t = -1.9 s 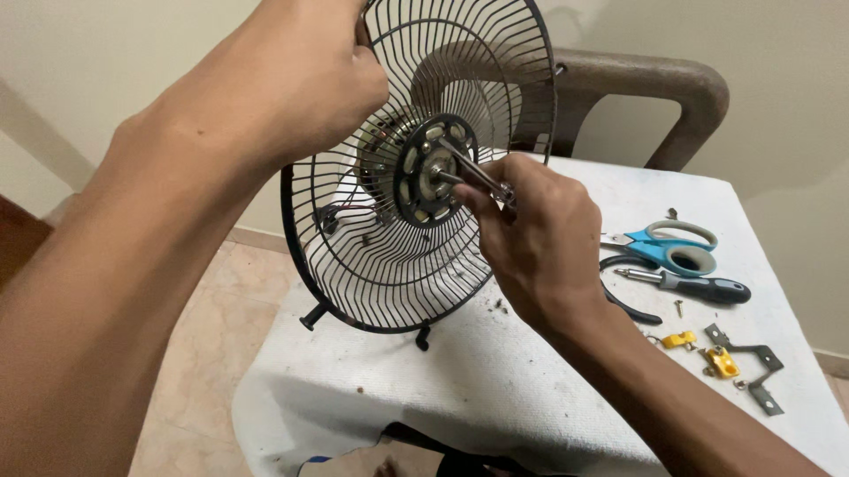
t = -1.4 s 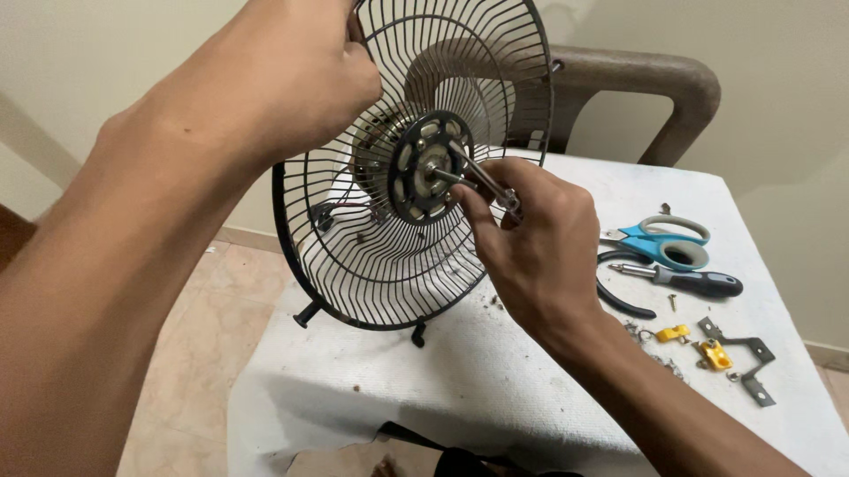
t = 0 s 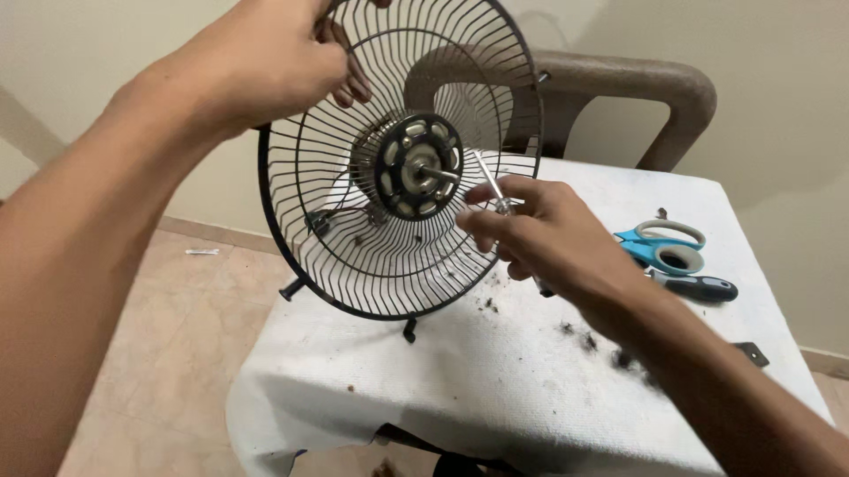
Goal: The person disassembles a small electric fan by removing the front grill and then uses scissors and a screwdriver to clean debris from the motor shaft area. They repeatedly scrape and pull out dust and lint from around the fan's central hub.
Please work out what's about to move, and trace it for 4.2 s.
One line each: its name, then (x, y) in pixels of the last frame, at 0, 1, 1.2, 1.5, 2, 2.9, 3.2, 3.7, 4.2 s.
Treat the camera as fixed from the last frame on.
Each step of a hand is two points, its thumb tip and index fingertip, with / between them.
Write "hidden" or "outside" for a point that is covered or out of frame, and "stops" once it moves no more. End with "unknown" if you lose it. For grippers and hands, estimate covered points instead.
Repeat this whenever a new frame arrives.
small fan with black wire grill: (409, 164) (409, 167) (406, 169) (404, 173) (408, 176) (413, 177) (408, 174) (411, 186) (410, 186)
clear-handled tester screwdriver: (504, 207) (393, 115) (379, 113) (359, 112) (363, 106) (393, 90) (395, 115) (516, 222) (462, 239)
black-handled screwdriver: (685, 285) (685, 285) (685, 285) (685, 285) (685, 285) (685, 285) (685, 285) (685, 285) (713, 314)
left hand: (336, 58)/(362, 41) (344, 90)/(374, 78) (350, 93)/(379, 74) (353, 96)/(383, 75) (359, 102)/(393, 73) (365, 100)/(392, 86) (358, 98)/(388, 81) (363, 104)/(384, 82) (359, 110)/(376, 96)
right hand: (471, 209)/(468, 230) (462, 145)/(472, 158) (459, 157)/(468, 163) (451, 163)/(462, 165) (436, 150)/(453, 160) (430, 140)/(476, 166) (460, 160)/(477, 186) (615, 295)/(624, 299) (736, 335)/(746, 315)

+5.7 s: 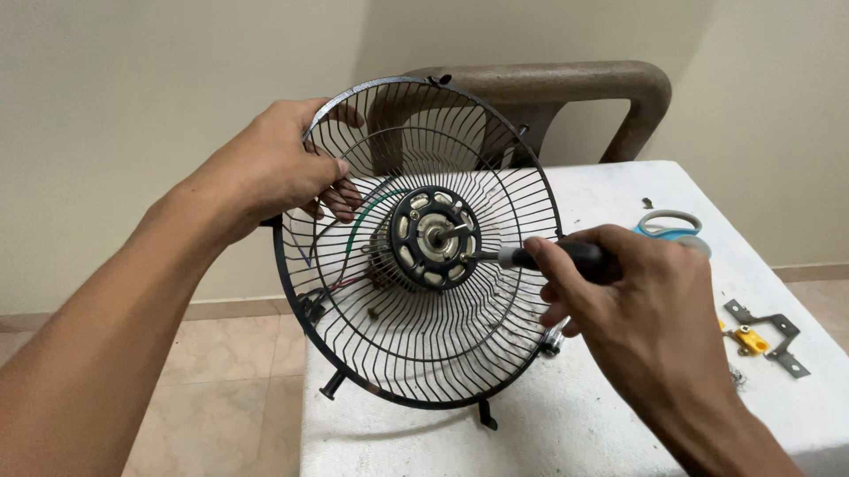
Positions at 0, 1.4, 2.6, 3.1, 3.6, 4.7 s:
black-handled screwdriver: (547, 257) (499, 248) (475, 264) (480, 261) (437, 240) (465, 211)
left hand: (347, 164)/(360, 149) (344, 163)/(359, 147) (343, 163)/(358, 133) (336, 164)/(363, 131) (341, 162)/(370, 116) (365, 177)/(377, 142)
right hand: (544, 250)/(557, 270) (513, 226)/(511, 265) (502, 253)/(532, 260) (506, 241)/(507, 277) (505, 263)/(540, 284) (533, 226)/(510, 259)

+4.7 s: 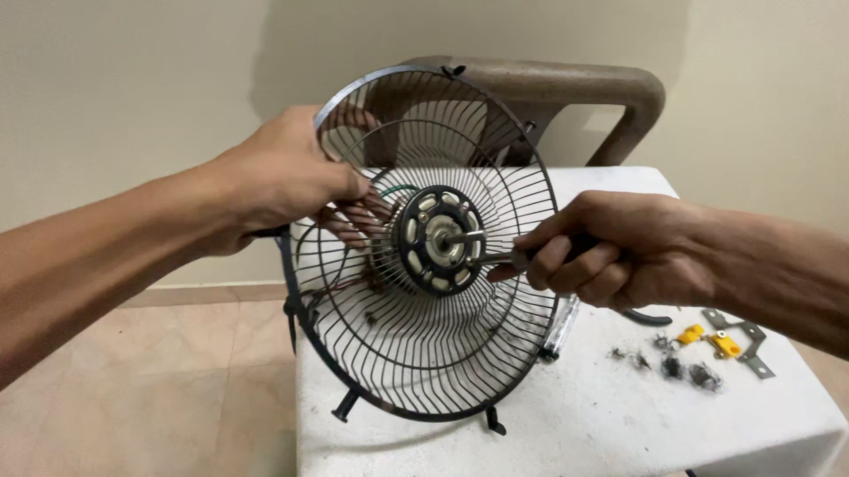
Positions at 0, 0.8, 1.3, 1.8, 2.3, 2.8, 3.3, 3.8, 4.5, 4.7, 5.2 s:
black-handled screwdriver: (541, 256) (529, 266) (546, 274) (540, 274) (524, 262) (508, 261) (533, 262) (539, 259) (549, 240) (549, 244) (541, 252)
left hand: (367, 182)/(377, 144) (372, 191)/(394, 147) (376, 187)/(388, 144) (369, 196)/(373, 149) (359, 187)/(365, 141) (363, 184)/(367, 158) (364, 183)/(365, 141) (365, 185)/(369, 137) (369, 181)/(380, 144) stops
right hand: (537, 237)/(511, 270) (505, 280)/(491, 285) (530, 264)/(518, 281) (515, 256)/(497, 279) (521, 237)/(522, 260) (529, 261)/(525, 285) (521, 258)/(548, 287) (526, 264)/(538, 272) (533, 270)/(559, 230) (526, 246)/(520, 237) (543, 253)/(547, 262)

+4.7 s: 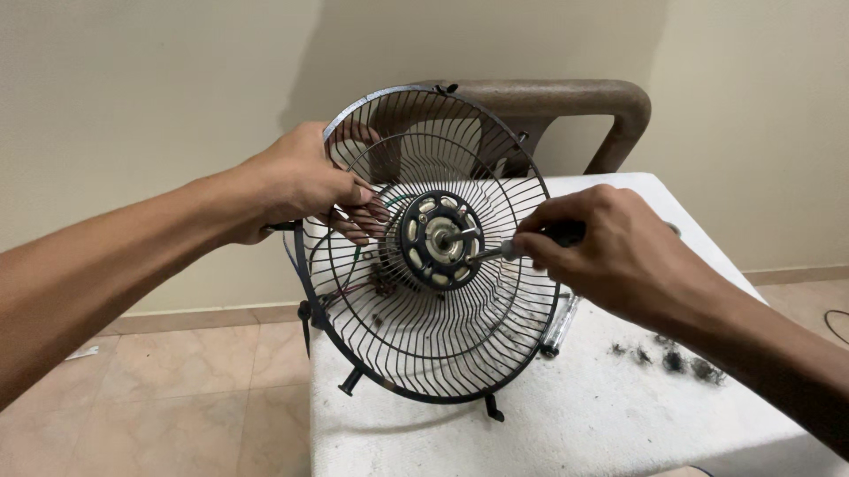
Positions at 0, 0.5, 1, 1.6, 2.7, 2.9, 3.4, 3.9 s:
black-handled screwdriver: (536, 241) (530, 250) (533, 232) (562, 196) (485, 186) (468, 194) (469, 187) (470, 180)
left hand: (370, 189)/(376, 156) (370, 188)/(375, 153) (371, 192)/(375, 153) (369, 188)/(375, 151) (374, 179)/(377, 144) (375, 177)/(375, 138) (371, 185)/(380, 170) (367, 176)/(371, 167)
right hand: (513, 242)/(510, 237) (530, 250)/(537, 260) (507, 229)/(506, 207) (574, 215)/(572, 191) (453, 189)/(463, 213) (447, 201)/(482, 220) (488, 170)/(516, 186) (465, 156)/(493, 187)

